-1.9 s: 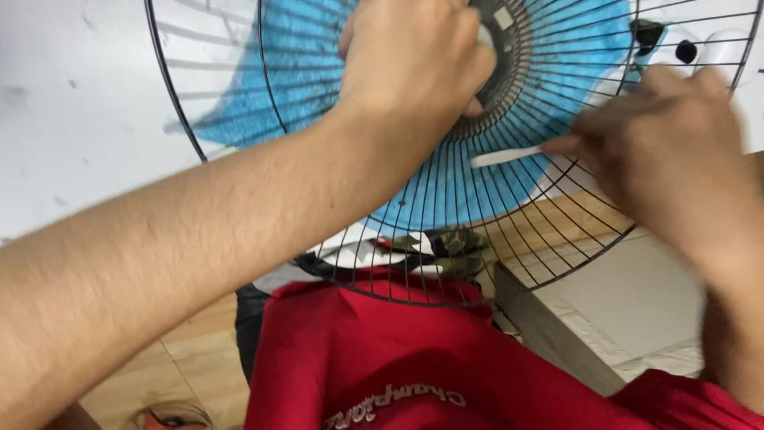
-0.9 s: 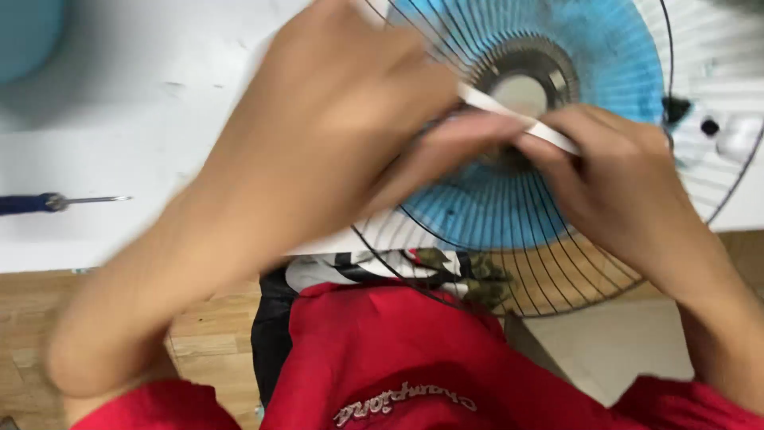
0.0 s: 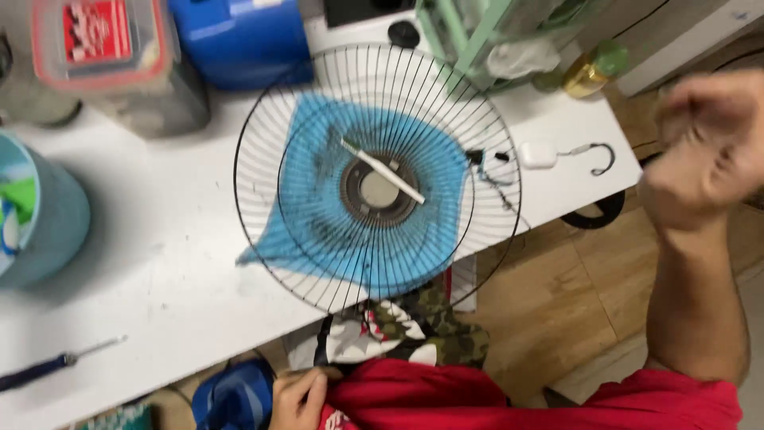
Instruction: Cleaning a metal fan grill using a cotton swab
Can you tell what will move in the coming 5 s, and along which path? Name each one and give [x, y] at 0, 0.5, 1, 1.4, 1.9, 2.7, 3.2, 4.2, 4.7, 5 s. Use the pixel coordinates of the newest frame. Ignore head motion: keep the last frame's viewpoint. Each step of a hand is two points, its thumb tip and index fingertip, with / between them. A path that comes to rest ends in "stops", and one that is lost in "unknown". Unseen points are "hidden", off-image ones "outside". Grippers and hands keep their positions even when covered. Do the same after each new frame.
black wire fan grill: [378, 189] [378, 189] [378, 189] [378, 189] [378, 198] [359, 207] stops
white toothbrush: [383, 171] [383, 171] [384, 176] [391, 144] [369, 132] [384, 146] [390, 156] [387, 144] [371, 135] [455, 175]
blue cloth: [370, 197] [370, 197] [370, 197] [370, 197] [370, 197] [337, 203] stops
left hand: [321, 373]/[339, 378] [332, 346]/[310, 345] [369, 363]/[373, 347] [402, 354]/[403, 335] [405, 262]/[396, 202] [383, 255]/[393, 204] [392, 261]/[394, 207] [393, 257]/[396, 206] [393, 258]/[395, 207] [392, 265]/[397, 211]
right hand: [690, 124]/[682, 105] [586, 148]/[572, 144] [398, 199]/[408, 183] [441, 160]/[406, 139] [376, 137]/[390, 135] [397, 151]/[401, 161] [409, 161]/[419, 172] [398, 148]/[409, 150] [395, 149]/[390, 134] [497, 191]/[499, 199]

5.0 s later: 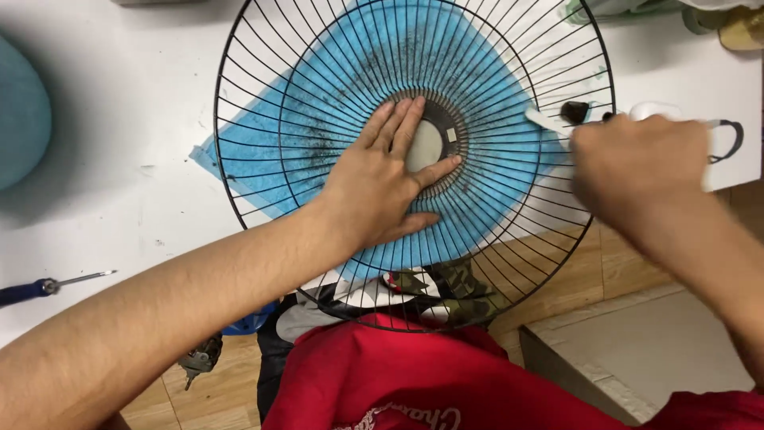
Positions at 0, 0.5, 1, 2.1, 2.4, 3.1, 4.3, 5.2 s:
white toothbrush: [579, 137] [534, 128] [515, 84] [582, 152] [526, 149] [521, 202] [565, 113] [455, 223]
blue cloth: [388, 134] [388, 134] [388, 134] [396, 137] [406, 143] [407, 144] [409, 147] [416, 157]
left hand: [444, 229]/[463, 159] [439, 221]/[459, 159] [441, 218]/[462, 153] [447, 188]/[469, 138] [417, 202]/[469, 137] [441, 205]/[464, 122] [460, 193]/[459, 105] [418, 158]/[411, 140]
right hand: [614, 163]/[602, 170] [560, 149]/[563, 168] [544, 107]/[539, 100] [601, 171]/[614, 183] [557, 169]/[555, 172] [529, 199]/[553, 225] [588, 146]/[592, 142] [442, 226]/[488, 238]

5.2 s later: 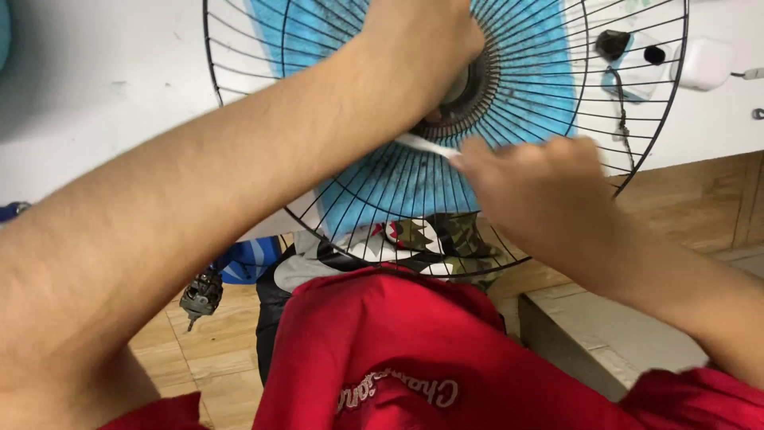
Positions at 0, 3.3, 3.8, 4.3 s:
black wire fan grill: [439, 74] hidden hidden [413, 89]
white toothbrush: [461, 156] hidden outside outside

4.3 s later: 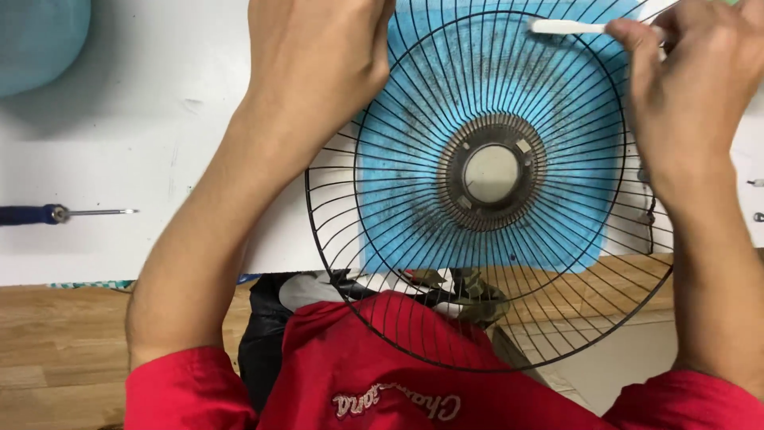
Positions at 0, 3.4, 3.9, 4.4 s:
black wire fan grill: [491, 173] hidden hidden [466, 195]
white toothbrush: [614, 29] [431, 167] [446, 110] [482, 97]
blue cloth: [489, 141] [489, 141] [475, 152] [464, 161]
right hand: [608, 22]/[640, 47] [419, 151]/[447, 133] [454, 95]/[459, 92] [478, 104]/[508, 100]

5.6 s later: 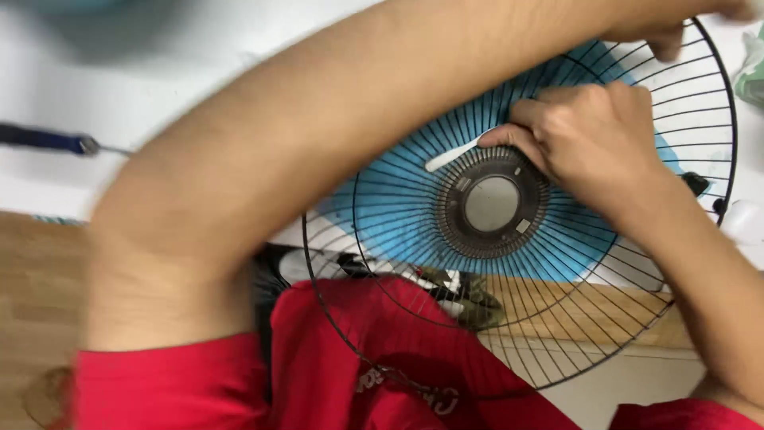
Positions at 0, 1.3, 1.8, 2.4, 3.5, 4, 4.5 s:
white toothbrush: [489, 137] [487, 138] [539, 113] [497, 111] [455, 152] [434, 203] [475, 200]
left hand: [370, 31]/[464, 2] [367, 49]/[395, 17] [368, 42]/[380, 39] unknown
right hand: [483, 135]/[528, 133] [495, 117]/[508, 140] [549, 84]/[592, 109] [503, 98]/[536, 102] [474, 120]/[473, 139] [445, 166]/[425, 170] [482, 175]/[496, 188]

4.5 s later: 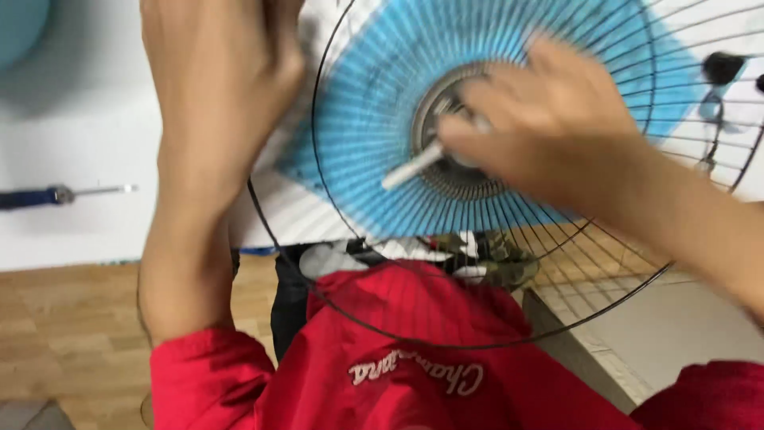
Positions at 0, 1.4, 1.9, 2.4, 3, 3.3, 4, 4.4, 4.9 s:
black wire fan grill: hidden [481, 99] [469, 97] [470, 92] [465, 96] [470, 95] [471, 106] stops
white toothbrush: [454, 140] [686, 138] [642, 231] [664, 228] [730, 18] [689, 35] [689, 24] [635, 103] [633, 75]
right hand: [457, 108]/[473, 120] [700, 122]/[752, 161] [656, 230]/[671, 225] [718, 217]/[680, 227] outside/[718, 17] [684, 4]/[732, 2] [648, 21]/[698, 28] [604, 87]/[651, 103] [581, 77]/[614, 95]

